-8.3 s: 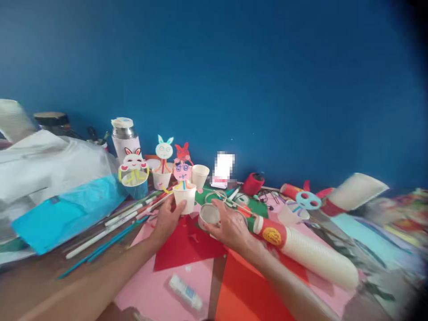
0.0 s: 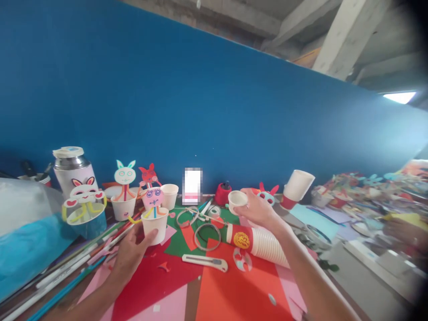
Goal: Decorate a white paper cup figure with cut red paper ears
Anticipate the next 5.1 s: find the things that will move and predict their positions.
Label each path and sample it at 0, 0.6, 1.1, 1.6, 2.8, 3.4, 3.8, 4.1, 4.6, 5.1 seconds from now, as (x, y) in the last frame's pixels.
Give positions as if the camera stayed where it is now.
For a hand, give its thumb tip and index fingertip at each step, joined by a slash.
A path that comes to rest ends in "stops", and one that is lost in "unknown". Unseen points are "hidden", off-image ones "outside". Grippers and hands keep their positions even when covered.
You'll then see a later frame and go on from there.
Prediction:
white paper cup figure with pink face: (154, 226) (155, 226) (155, 226) (156, 226) (156, 224) (157, 224) (158, 223) (162, 226) (168, 232) (174, 236)
short cut white paper cup: (237, 202) (234, 207) (231, 211) stops
left hand: (156, 230)/(152, 220) (156, 233)/(152, 221) (156, 230)/(153, 220) (157, 232)/(154, 221) (158, 231)/(156, 221) (160, 229)/(157, 220) (160, 230)/(158, 221) (166, 235)/(161, 225) (168, 241)/(164, 230) (172, 245)/(171, 233)

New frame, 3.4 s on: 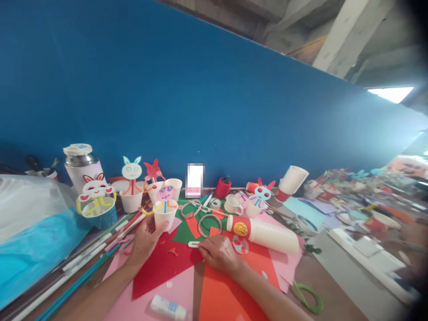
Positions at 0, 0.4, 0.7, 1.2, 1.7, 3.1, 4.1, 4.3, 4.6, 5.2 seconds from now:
white paper cup figure with pink face: (165, 215) (165, 215) (169, 217) (175, 222) (180, 225) (184, 221) (177, 220) (179, 223) (182, 225) (183, 227)
left hand: (167, 220)/(164, 212) (168, 221)/(164, 213) (173, 225)/(168, 216) (175, 230)/(170, 220) (180, 234)/(177, 223) (180, 234)/(179, 219) (175, 228)/(175, 218) (176, 232)/(175, 219) (178, 234)/(176, 220) (180, 236)/(180, 222)
right hand: (202, 246)/(201, 248) (194, 230)/(192, 231) (191, 228)/(189, 229) (185, 236)/(187, 221) (181, 239)/(187, 227) (183, 238)/(188, 222) (199, 220)/(195, 220) (204, 211)/(199, 213) (199, 215)/(196, 213) (200, 215)/(196, 216)

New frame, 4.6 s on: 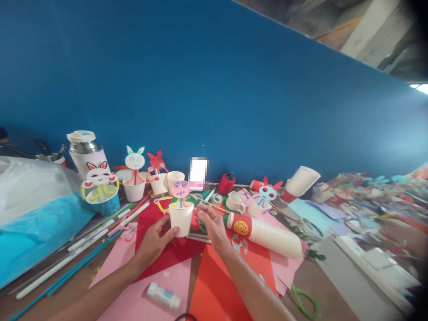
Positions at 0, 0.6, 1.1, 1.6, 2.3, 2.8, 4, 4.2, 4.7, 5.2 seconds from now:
white paper cup figure with pink face: (181, 218) (183, 220) (183, 220) (183, 221) (175, 212) (180, 217) (180, 218) (180, 217) (181, 218) (178, 215)
right hand: (199, 210)/(196, 208) (200, 210)/(197, 210) (200, 210)/(198, 214) (202, 209)/(197, 213) (192, 217)/(190, 213) (201, 206)/(196, 213) (198, 209)/(195, 213) (200, 208)/(195, 212) (199, 208)/(195, 214) (202, 206)/(197, 211)

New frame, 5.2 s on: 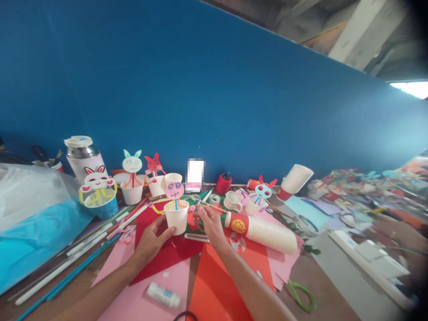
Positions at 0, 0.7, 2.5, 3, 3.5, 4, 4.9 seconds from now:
white paper cup figure with pink face: (177, 217) (170, 211) (145, 203) (135, 196) (126, 201) (144, 210) (136, 209)
cup bunny with blue face and red ears: (259, 199) (258, 197) (177, 193) (174, 192) stops
left hand: (175, 227)/(174, 214) (170, 220)/(168, 210) (148, 209)/(141, 201) (139, 203)/(131, 196) (130, 209)/(121, 200) (145, 220)/(138, 209) (138, 217)/(131, 209)
right hand: (200, 207)/(195, 212) (261, 201)/(259, 204) (182, 204)/(182, 205) (179, 202)/(179, 203) (176, 202)/(173, 198) (183, 221)/(179, 217) (184, 228)/(178, 225)

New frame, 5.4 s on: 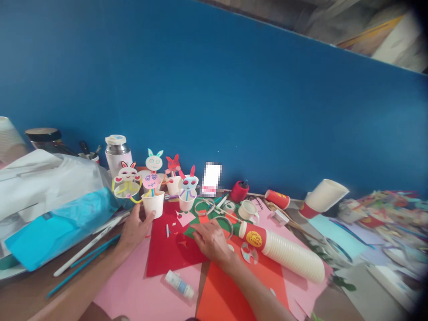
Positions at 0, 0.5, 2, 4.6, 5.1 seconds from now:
white paper cup figure with pink face: (153, 204) (153, 203) (153, 203) (142, 216) (147, 219)
left hand: (153, 211)/(147, 203) (154, 210)/(148, 202) (157, 210)/(149, 204) (144, 225)/(137, 211) (147, 230)/(142, 214)

